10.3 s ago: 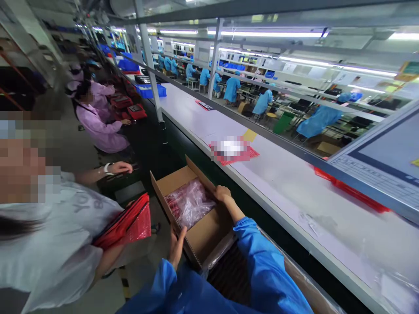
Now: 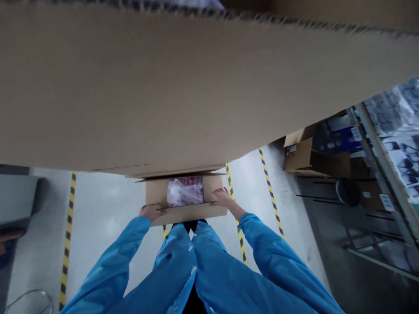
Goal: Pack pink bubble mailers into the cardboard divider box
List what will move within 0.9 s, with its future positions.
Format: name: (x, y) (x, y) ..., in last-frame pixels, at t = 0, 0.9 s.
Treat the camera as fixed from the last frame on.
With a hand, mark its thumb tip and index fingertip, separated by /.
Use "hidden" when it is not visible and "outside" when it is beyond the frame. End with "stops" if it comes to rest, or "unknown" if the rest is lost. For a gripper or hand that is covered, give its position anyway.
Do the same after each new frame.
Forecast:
left hand: (162, 211)/(157, 206) (174, 203)/(165, 191)
right hand: (212, 207)/(211, 197) (203, 198)/(206, 183)

